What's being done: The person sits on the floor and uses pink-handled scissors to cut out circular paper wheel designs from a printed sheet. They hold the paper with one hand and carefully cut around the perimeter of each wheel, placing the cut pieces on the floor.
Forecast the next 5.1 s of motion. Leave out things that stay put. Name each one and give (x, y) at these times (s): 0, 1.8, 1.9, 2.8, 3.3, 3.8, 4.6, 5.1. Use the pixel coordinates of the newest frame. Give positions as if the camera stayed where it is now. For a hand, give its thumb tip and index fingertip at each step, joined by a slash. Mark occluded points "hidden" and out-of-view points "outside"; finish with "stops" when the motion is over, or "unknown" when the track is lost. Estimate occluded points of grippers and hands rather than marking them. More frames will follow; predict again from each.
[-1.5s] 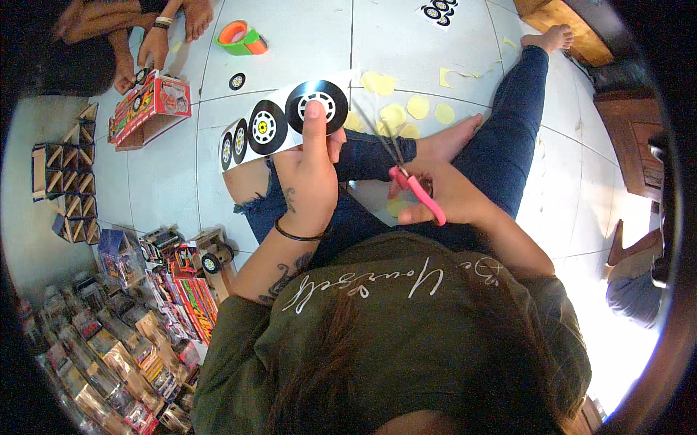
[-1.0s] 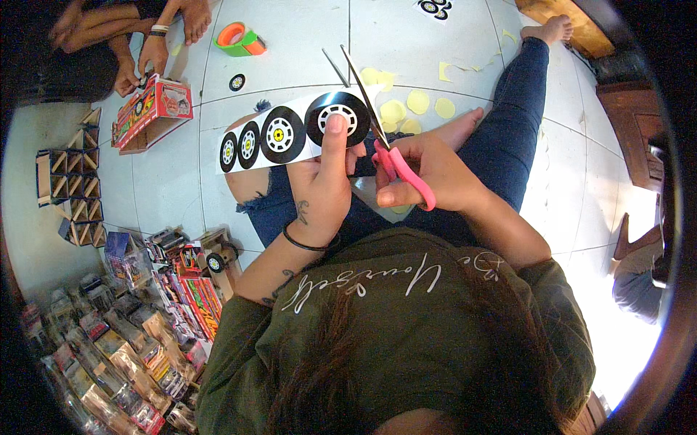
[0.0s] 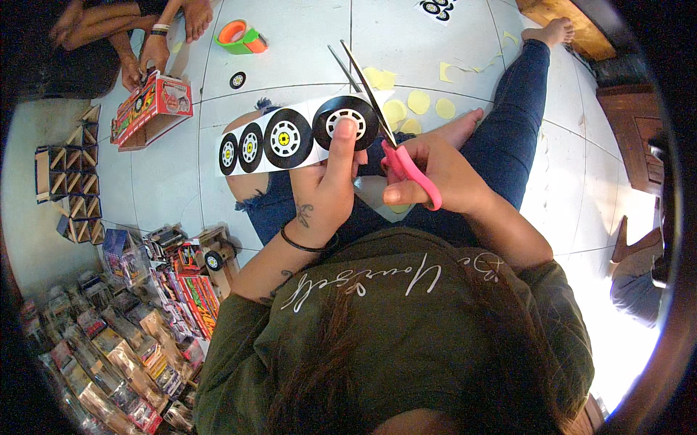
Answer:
pink-handled scissors: (394, 147) (412, 149) (412, 149) (416, 149) (410, 158) (409, 156) (414, 153) (415, 147)
paper strip printed with wheels: (294, 136) (286, 119) (286, 119) (285, 111) (301, 98) (300, 93) (309, 90) (335, 75)
left hand: (346, 122)/(356, 131) (363, 139)/(361, 149) (363, 139)/(360, 150) (370, 150)/(360, 161) (366, 148)/(361, 154) (370, 147)/(358, 152) (379, 158)/(366, 152) (364, 138)/(354, 135)
right hand: (380, 204)/(399, 187) (411, 203)/(434, 186) (412, 204)/(435, 186) (420, 204)/(452, 179) (412, 212)/(431, 194) (408, 210)/(428, 191) (415, 208)/(446, 185) (412, 197)/(443, 181)

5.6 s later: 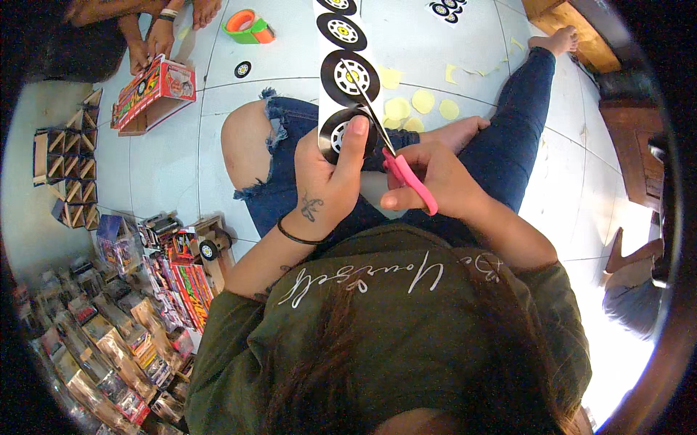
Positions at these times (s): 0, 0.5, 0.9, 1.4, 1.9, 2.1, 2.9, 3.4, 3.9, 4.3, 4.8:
pink-handled scissors: (393, 156) (397, 158) (399, 157) (400, 156) (403, 155) (402, 154) (401, 153) (403, 140) (394, 158) (398, 160) (403, 163)
paper strip printed with wheels: (348, 65) (357, 71) (367, 79) (379, 84) (389, 88) (394, 88) (400, 98) (409, 93) (401, 119) (407, 121) (392, 136)
black paper wheel cutout: hidden hidden hidden hidden hidden hidden (344, 155) (348, 124) (342, 144) (342, 154) (343, 163)
left hand: (360, 119)/(367, 139) (366, 125)/(365, 147) (367, 130)/(363, 154) (372, 137)/(361, 163) (374, 143)/(368, 153) (371, 146)/(360, 155) (370, 160)/(349, 167) (361, 108)/(362, 118) (355, 127)/(354, 141) (360, 137)/(356, 148) (364, 149)/(363, 154)
right hand: (378, 207)/(398, 192) (385, 212)/(401, 197) (390, 214)/(411, 195) (393, 214)/(417, 194) (397, 211)/(424, 194) (399, 210)/(428, 192) (403, 210)/(438, 187) (389, 194)/(414, 183) (382, 213)/(403, 192) (389, 215)/(411, 194) (398, 218)/(427, 197)

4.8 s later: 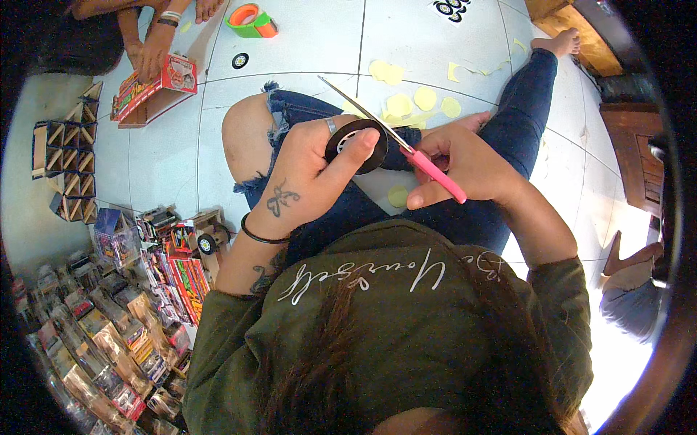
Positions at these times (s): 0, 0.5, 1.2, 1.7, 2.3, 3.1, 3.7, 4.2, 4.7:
pink-handled scissors: (412, 152) (412, 153) (415, 122) (359, 137) (400, 89) (450, 84) (488, 94) (386, 153) (370, 159)
paper strip printed with wheels: (403, 124) (390, 135) (374, 150) (337, 131) (358, 124) (354, 77) (365, 163) (324, 184) (324, 195)
black paper wheel cutout: (357, 146) (354, 147) (336, 133) (235, 66) (212, 75) stops
left hand: (377, 135)/(373, 142) (372, 140)/(370, 140) (354, 123)/(351, 135) (234, 69)/(236, 71) (282, 113)/(276, 100) (347, 101)/(294, 71) (377, 133)/(380, 118) (318, 120)/(323, 113) (321, 130)/(325, 121)
right hand: (407, 207)/(435, 188) (410, 204)/(439, 186) (402, 166)/(421, 145) (357, 154)/(369, 126) (370, 124)/(367, 101) (403, 124)/(406, 87) (427, 110)/(439, 88) (365, 203)/(377, 187) (354, 216)/(368, 196)

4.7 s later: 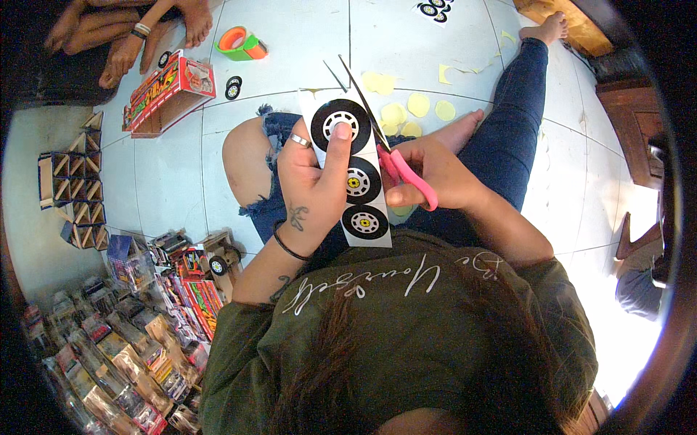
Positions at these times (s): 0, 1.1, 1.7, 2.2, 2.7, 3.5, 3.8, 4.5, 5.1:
pink-handled scissors: (389, 152) (380, 160) (381, 161) (380, 166) (386, 167) (413, 115) (409, 96) (374, 192) (358, 178)
paper strip printed with wheels: (354, 179) (334, 201) (324, 209) (314, 219) (307, 227) (291, 217) (300, 169) (232, 177) (243, 192)
left hand: (344, 126)/(346, 119) (336, 145)/(331, 131) (334, 155)/(334, 139) (333, 163)/(333, 143) (331, 173)/(336, 148) (335, 169)/(329, 169) (301, 146)/(261, 131) (289, 136)/(308, 148) (308, 156)/(315, 157)
right hand: (381, 205)/(390, 190) (371, 216)/(386, 197) (373, 221)/(389, 199) (376, 225)/(394, 203) (387, 225)/(416, 201) (378, 177)/(386, 158) (362, 138)/(370, 131) (362, 241)/(372, 220) (346, 236)/(367, 216)

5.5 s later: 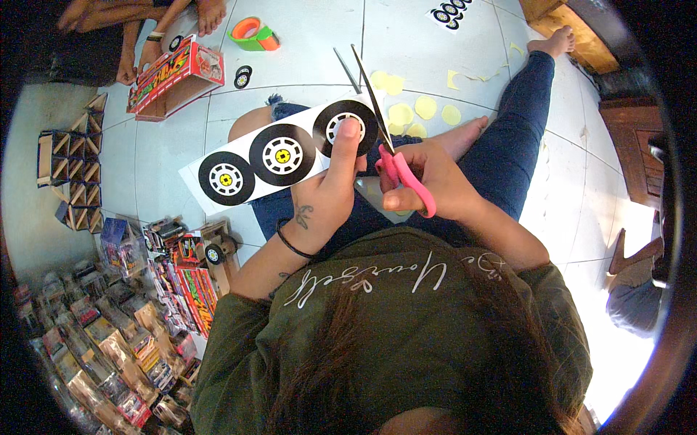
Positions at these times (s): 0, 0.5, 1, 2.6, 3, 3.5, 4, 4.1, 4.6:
pink-handled scissors: (392, 153) (398, 155) (400, 153) (417, 155) (418, 154) (419, 156) (417, 157) (412, 148) (389, 162)
paper strip printed with wheels: (282, 156) (283, 152) (283, 147) (300, 137) (308, 130) (317, 125) (327, 111) (336, 89) (350, 86)
left hand: (352, 125)/(356, 132) (357, 128)/(359, 134) (358, 135)/(341, 123) (375, 158)/(364, 157) (377, 163)/(372, 156) (382, 167)/(372, 156) (373, 167)/(369, 151) (364, 130)/(363, 127) (359, 133)/(366, 159)
right hand: (377, 208)/(395, 195) (385, 209)/(399, 193) (392, 206)/(410, 191) (422, 208)/(449, 183) (424, 207)/(458, 181) (428, 208)/(458, 180) (423, 205)/(451, 181) (410, 198)/(437, 182) (375, 212)/(395, 198)

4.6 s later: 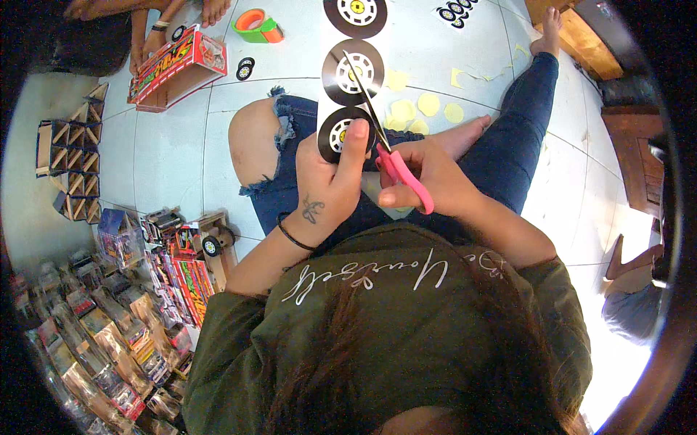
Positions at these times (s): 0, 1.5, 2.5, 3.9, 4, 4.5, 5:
pink-handled scissors: (389, 153) (410, 148) (419, 149) (410, 151) (409, 150) (415, 153) (418, 155)
paper strip printed with wheels: (353, 73) (388, 87) (425, 107) (425, 127) (423, 126) (419, 134) hidden
left hand: (360, 122)/(366, 149) (377, 135)/(365, 162) (386, 158)/(371, 168) (369, 133)/(369, 142) (369, 133)/(370, 143) (375, 142)/(367, 157) (377, 152)/(369, 161)
right hand: (374, 204)/(393, 191) (406, 199)/(431, 181) (421, 198)/(457, 177) (404, 202)/(429, 188) (405, 203)/(431, 189) (413, 204)/(444, 185) (419, 205)/(454, 185)

